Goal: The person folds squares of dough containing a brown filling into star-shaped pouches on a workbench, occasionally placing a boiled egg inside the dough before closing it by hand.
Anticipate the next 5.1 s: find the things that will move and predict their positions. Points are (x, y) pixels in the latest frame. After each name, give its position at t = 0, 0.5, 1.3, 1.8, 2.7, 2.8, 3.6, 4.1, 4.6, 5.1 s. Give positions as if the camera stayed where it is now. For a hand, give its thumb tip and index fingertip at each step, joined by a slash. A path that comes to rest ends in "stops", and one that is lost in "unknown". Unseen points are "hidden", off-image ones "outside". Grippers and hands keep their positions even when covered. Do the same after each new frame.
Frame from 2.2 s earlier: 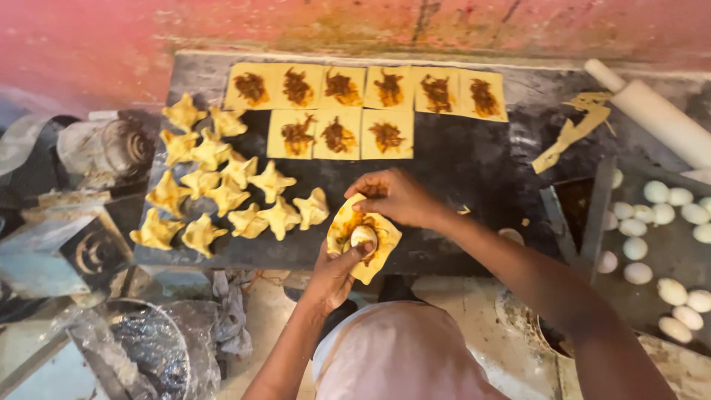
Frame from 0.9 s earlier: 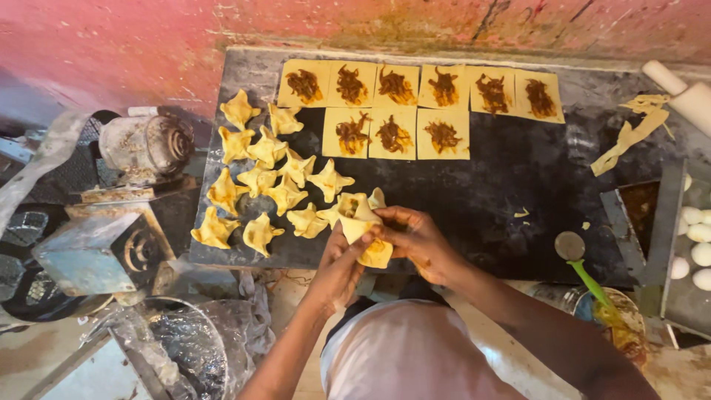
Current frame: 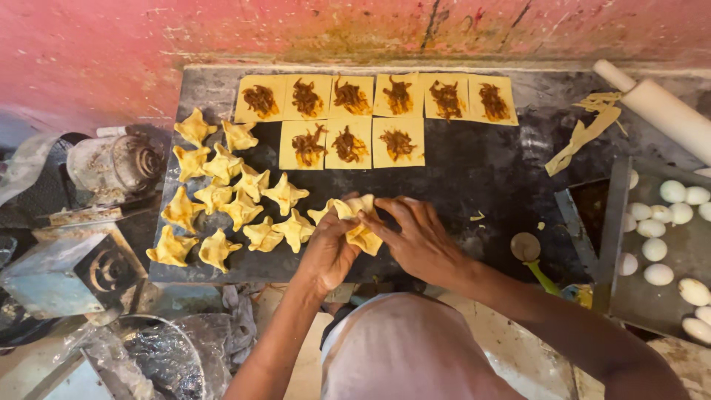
dough square with brown filling: (358, 221) (369, 219) (353, 222) (333, 245) (318, 237) (319, 232) (368, 227) stops
dough square with brown filling: (303, 146) (303, 146) (303, 146) (303, 146) (303, 146) (303, 146) (313, 148) (310, 138) (284, 176) (290, 251)
left hand: (354, 221)/(357, 196) (380, 231)/(374, 197) (355, 230)/(342, 202) (344, 262)/(319, 237) (319, 245)/(311, 227) (313, 240)/(307, 218) (296, 149)/(277, 143) (294, 127)/(298, 129) (232, 165)/(272, 149) (269, 228)/(298, 214)
right hand: (393, 241)/(365, 214) (382, 217)/(384, 200) (386, 249)/(380, 218) (374, 281)/(365, 257) (347, 251)/(336, 249) (353, 248)/(346, 223) (402, 240)/(418, 212) (446, 271)/(454, 254) (320, 141)/(317, 123) (285, 253)/(275, 228)

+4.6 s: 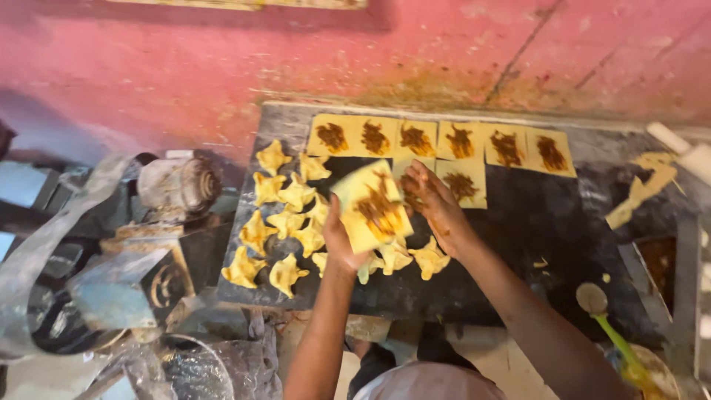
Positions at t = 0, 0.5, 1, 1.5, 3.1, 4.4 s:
dough square with brown filling: (373, 207) (374, 283) (447, 286) (477, 294) (481, 304) (561, 287)
left hand: (333, 193)/(369, 182) (357, 255)/(387, 244) (416, 271)/(442, 257) (450, 273)/(465, 261) (446, 315)/(453, 277) (548, 279)/(552, 270)
right hand: (424, 179)/(413, 162) (385, 280)/(373, 256) (463, 307)/(446, 269) (501, 301)/(473, 280) (481, 267)/(474, 259) unknown

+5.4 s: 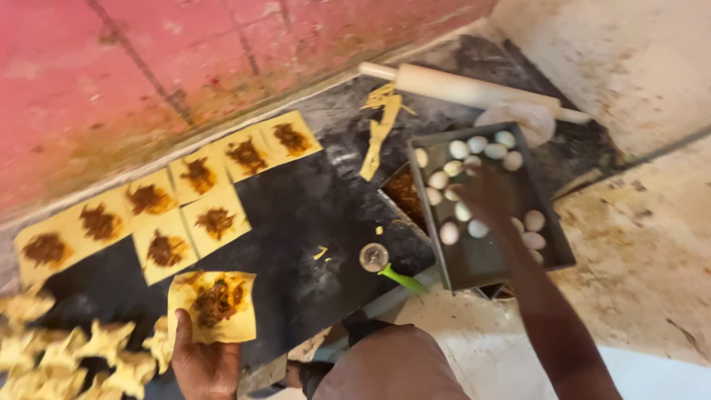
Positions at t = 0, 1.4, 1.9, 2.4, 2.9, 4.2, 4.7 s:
dough square with brown filling: (213, 306) (174, 358) outside (233, 360) (247, 354) (133, 359) (207, 335)
peeled boiled egg: (477, 144) (152, 368) outside (233, 364) hidden hidden hidden
left hand: (181, 312)/(197, 287) (153, 341)/(175, 322) outside/(147, 369) (245, 362)/(233, 331) (243, 339)/(244, 315) (133, 366)/(133, 348) (215, 343)/(210, 314)
right hand: (454, 197)/(460, 176) (187, 364)/(144, 353) (177, 384)/(130, 381) (217, 333)/(206, 323) (275, 357)/(249, 348) (138, 350)/(140, 342) (217, 299)/(219, 292)

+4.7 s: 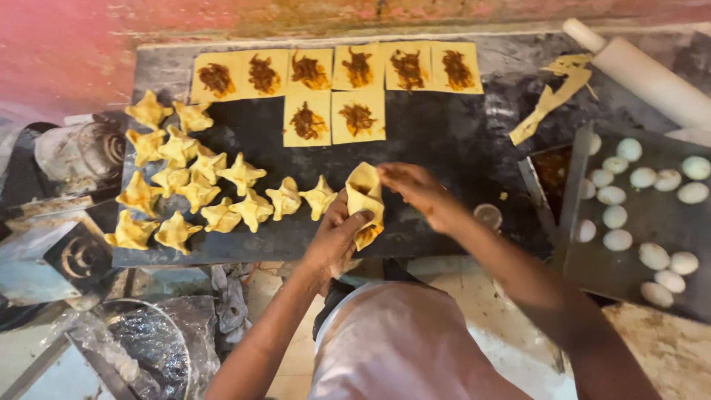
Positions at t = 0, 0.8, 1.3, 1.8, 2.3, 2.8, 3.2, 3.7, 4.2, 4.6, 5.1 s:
dough square with brown filling: (364, 204) (402, 216) (382, 204) (357, 202) (300, 205) (181, 244) (181, 263) (190, 229) (261, 125) (248, 133) (248, 133)
dough square with brown filling: (307, 120) (307, 120) (307, 120) (307, 120) (307, 120) (307, 120) (307, 120) (307, 120) (307, 120) (307, 120) (329, 113)
left hand: (371, 215)/(372, 188) (426, 216)/(432, 192) (417, 203)/(404, 178) (374, 206)/(364, 183) (278, 224)/(267, 203) (129, 288)/(108, 275) (112, 294)/(109, 282) (127, 244)/(116, 234) (153, 227)/(135, 219) (225, 166)/(225, 157) (315, 98)/(311, 103)
right hand: (380, 178)/(376, 174) (438, 242)/(437, 230) (434, 217)/(439, 194) (397, 206)/(389, 191) (307, 216)/(287, 210) (163, 269)/(139, 269) (142, 289)/(114, 275) (161, 237)/(153, 207) (236, 117)/(260, 101) (295, 170)/(299, 160) (514, 219)/(517, 208)

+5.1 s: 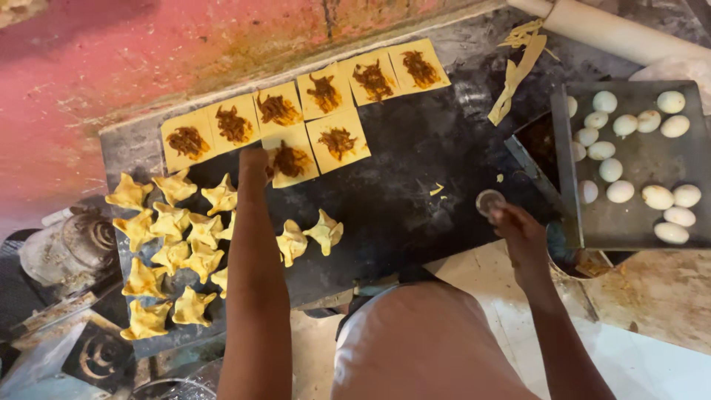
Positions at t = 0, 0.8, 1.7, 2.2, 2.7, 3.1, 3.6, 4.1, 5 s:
dough square with brown filling: (291, 158) (289, 152) (416, 206) (439, 216) (450, 213) (442, 223) (385, 251) (294, 262) (268, 242)
peeled boiled egg: (601, 150) (601, 150) (601, 150) (603, 163) (542, 171) (431, 228) (383, 238) hidden hidden
left hand: (273, 148)/(271, 154) (262, 148)/(277, 137) (400, 188)/(415, 182) (429, 198)/(440, 194) (436, 200)/(448, 194) (445, 219)/(441, 205) (391, 244)/(381, 226) (281, 259)/(270, 235) (250, 257)/(236, 220)
right hand: (495, 218)/(495, 205) (431, 160)/(425, 146) (580, 177)/(579, 164) (621, 165)/(632, 150) (571, 176)/(573, 153) (472, 214)/(458, 182) (395, 229)/(387, 222) (302, 313)/(289, 294) (283, 243)/(273, 225)

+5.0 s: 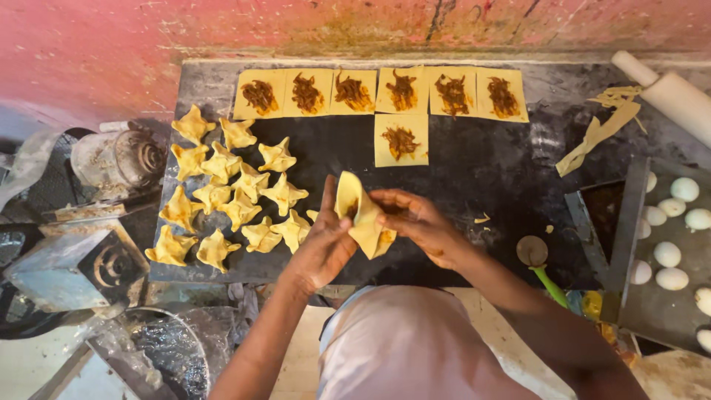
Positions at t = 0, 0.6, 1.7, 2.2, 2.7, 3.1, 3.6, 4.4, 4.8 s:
dough square with brown filling: (363, 216) (382, 208) (385, 204) (372, 200) (350, 193) (330, 193) (307, 183) (326, 176) (334, 183)
left hand: (353, 225)/(341, 185) (390, 221)/(386, 192) (390, 209)/(385, 177) (382, 201)/(378, 178) (351, 198)/(343, 175) (334, 201)/(329, 176) (317, 192)/(304, 166) (215, 207)/(227, 191) (230, 207)/(230, 195)
right hand: (380, 222)/(370, 202) (393, 180)/(388, 180) (402, 202)/(405, 181) (395, 204)/(390, 193) (380, 213)/(362, 202) (353, 226)/(348, 204) (349, 206)/(337, 183) (327, 179)/(328, 173) (387, 186)/(387, 172)

